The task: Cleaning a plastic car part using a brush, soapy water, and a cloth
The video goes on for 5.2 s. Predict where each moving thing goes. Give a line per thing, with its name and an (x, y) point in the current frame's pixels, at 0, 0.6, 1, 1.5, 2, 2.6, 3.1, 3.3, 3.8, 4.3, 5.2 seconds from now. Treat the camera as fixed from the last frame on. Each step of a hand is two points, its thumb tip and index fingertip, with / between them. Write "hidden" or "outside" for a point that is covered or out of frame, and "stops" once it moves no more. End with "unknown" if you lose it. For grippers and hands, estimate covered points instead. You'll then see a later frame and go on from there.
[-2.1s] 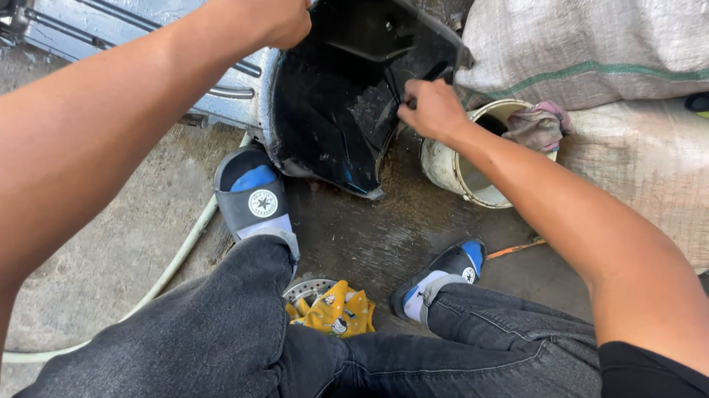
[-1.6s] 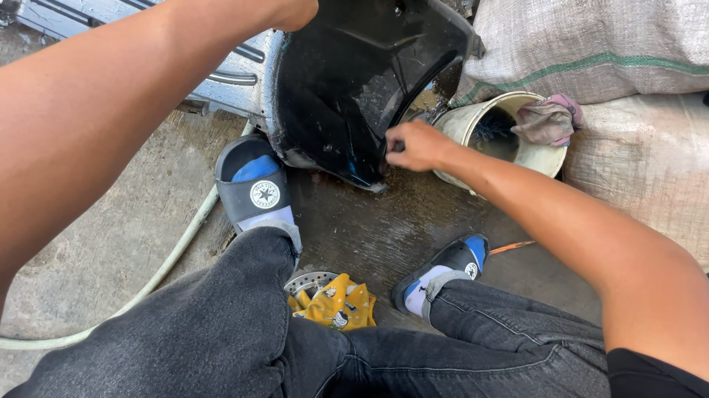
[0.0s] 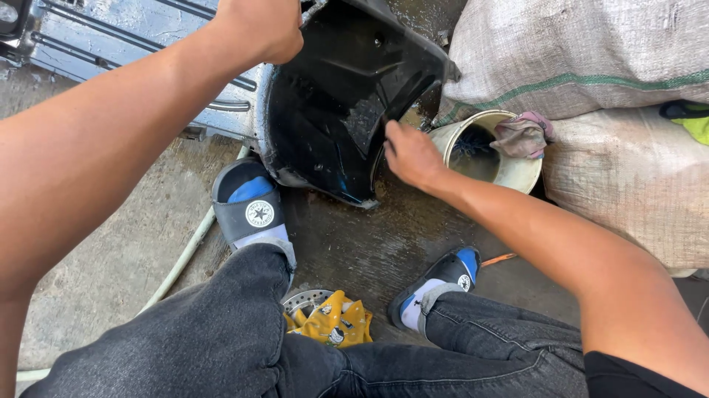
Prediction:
black-handled paintbrush: (389, 130) (357, 169) (362, 184) (371, 133) (376, 135) (356, 130) (383, 114) (369, 132) (374, 139) (390, 95) (386, 67)
right hand: (388, 149)/(392, 145) (371, 186)/(368, 184) (372, 203)/(373, 202) (368, 164)/(365, 151) (374, 172)/(368, 158) (359, 162)/(357, 149) (375, 140)/(377, 127) (370, 161)/(371, 147) (373, 167)/(374, 153) (378, 122)/(383, 109) (376, 87)/(384, 79)

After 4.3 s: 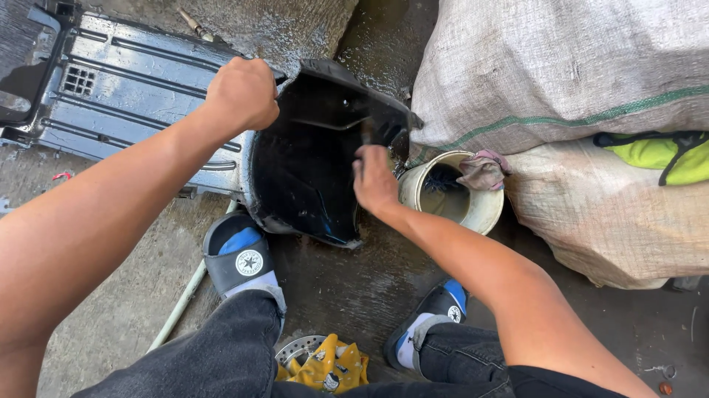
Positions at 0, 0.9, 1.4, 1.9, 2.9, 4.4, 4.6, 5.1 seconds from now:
black-handled paintbrush: (366, 142) (358, 118) (365, 111) (383, 127) (391, 141) (390, 140) (396, 124) (396, 134)
left hand: (259, 100)/(258, 104) (259, 99)/(259, 103) (261, 99)/(264, 103) (259, 99)/(261, 103) (260, 99)/(256, 103) (260, 99)/(262, 103) (264, 99)/(266, 101) (266, 90)/(264, 89)
right hand: (357, 166)/(360, 154) (351, 136)/(358, 128) (360, 132)/(363, 122) (370, 142)/(376, 135) (373, 161)/(376, 153) (387, 141)/(385, 138) (386, 135)/(384, 128) (390, 131)/(390, 126)

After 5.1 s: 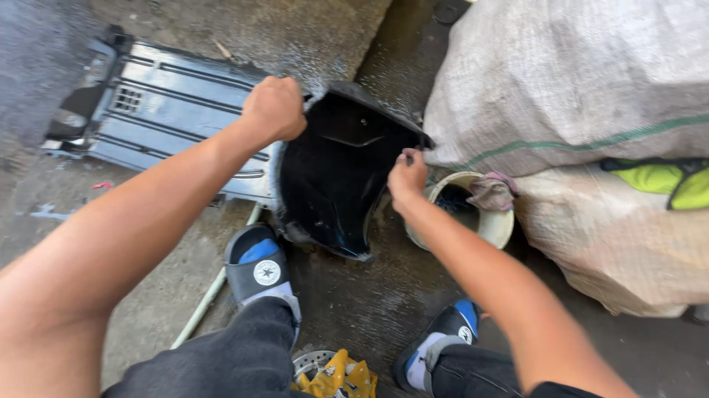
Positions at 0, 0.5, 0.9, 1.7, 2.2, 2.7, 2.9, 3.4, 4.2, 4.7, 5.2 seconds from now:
black plastic vehicle panel: (277, 157) (256, 136) (264, 133) (329, 102) (333, 89) (328, 91) (330, 85) (339, 82) (344, 80) stops
black-handled paintbrush: (409, 158) (484, 208) (471, 214) (451, 216) (477, 135) (427, 134) (418, 162) (404, 187) (385, 228) (410, 231) (418, 180)
left hand: (295, 114)/(293, 113) (282, 99)/(289, 91) (216, 168)/(241, 147) (346, 64)/(355, 59) (338, 61)/(354, 55) (332, 57)/(343, 57) (330, 54)/(345, 50) (329, 53)/(339, 52) (332, 45)/(338, 50) stops
right hand: (403, 155)/(403, 151) (479, 213)/(474, 215) (462, 222)/(459, 219) (445, 220)/(442, 216) (478, 145)/(471, 132) (433, 149)/(424, 138) (426, 169)/(412, 156) (411, 204)/(398, 191) (401, 251)/(387, 237) (423, 243)/(404, 234) (425, 194)/(410, 188)

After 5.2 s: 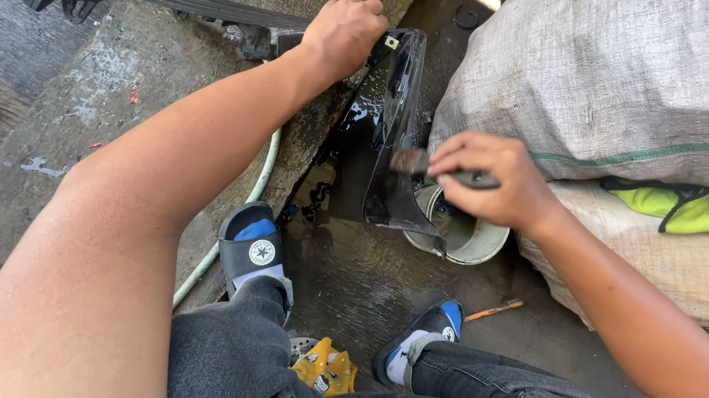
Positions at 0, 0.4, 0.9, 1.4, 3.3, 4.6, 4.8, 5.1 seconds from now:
black plastic vehicle panel: (374, 64) (372, 64) (374, 58) (376, 60) hidden hidden (384, 41) (346, 7)
black-handled paintbrush: (441, 169) (453, 161) (467, 136) (457, 202) (476, 212) (508, 218) (512, 217) (559, 170)
right hand: (446, 184)/(432, 176) (458, 168)/(448, 166) (467, 141)/(462, 143) (460, 207)/(450, 202) (482, 224)/(476, 231) (515, 233)/(508, 229) (518, 231)/(510, 227) (558, 182)/(551, 174)

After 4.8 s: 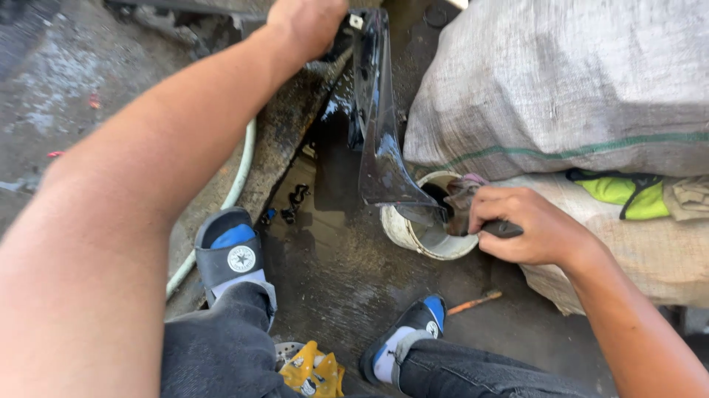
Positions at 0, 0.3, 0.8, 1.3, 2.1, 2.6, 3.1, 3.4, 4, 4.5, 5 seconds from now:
black plastic vehicle panel: (349, 55) (308, 26) (335, 62) (275, 117) hidden hidden outside (231, 21) (192, 108) (201, 106) (205, 113)
black-handled paintbrush: (482, 224) (522, 177) (583, 141) (489, 199) (653, 121) (652, 125) (591, 129) (544, 144) (487, 167) (479, 196) (480, 203)
left hand: (321, 18)/(327, 23) outside outside (282, 74)/(283, 58) unknown
right hand: (488, 238)/(480, 234) (522, 188)/(514, 181) (633, 125)/(553, 111) (483, 162)/(473, 161) outside/(691, 105) outside/(691, 105) (631, 119)/(612, 110) (572, 134)/(555, 124) (497, 161)/(486, 157) (473, 187)/(462, 196) (474, 196)/(463, 197)

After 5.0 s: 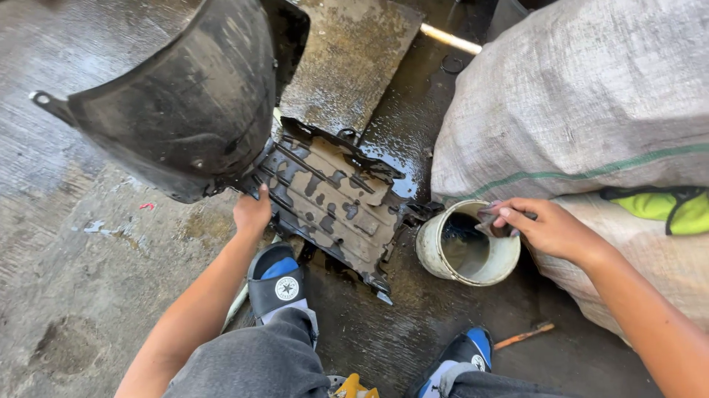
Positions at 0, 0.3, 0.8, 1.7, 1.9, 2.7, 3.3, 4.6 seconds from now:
black plastic vehicle panel: (255, 160) (252, 158) (243, 171) (275, 176) stops
black-handled paintbrush: (512, 219) (517, 212) (550, 187) (519, 229) (540, 238) (355, 150) (331, 80) (325, 100)
pinkish cloth rag: (492, 220) (492, 220) (492, 220) (492, 220) (492, 220) (495, 235) (462, 228) (463, 266)
left hand: (264, 188)/(251, 206) (266, 189)/(247, 206) (261, 209)/(250, 242) (384, 137)/(376, 136) (462, 219)/(473, 177) (362, 165)/(350, 177) (326, 93)/(308, 98) (323, 110)/(311, 109)
right hand: (504, 212)/(495, 214) (509, 204)/(497, 205) (535, 177)/(534, 175) (517, 228)/(512, 219) (540, 233)/(537, 227) (497, 242)/(519, 225) (494, 218)/(491, 214) (504, 252)/(521, 245)

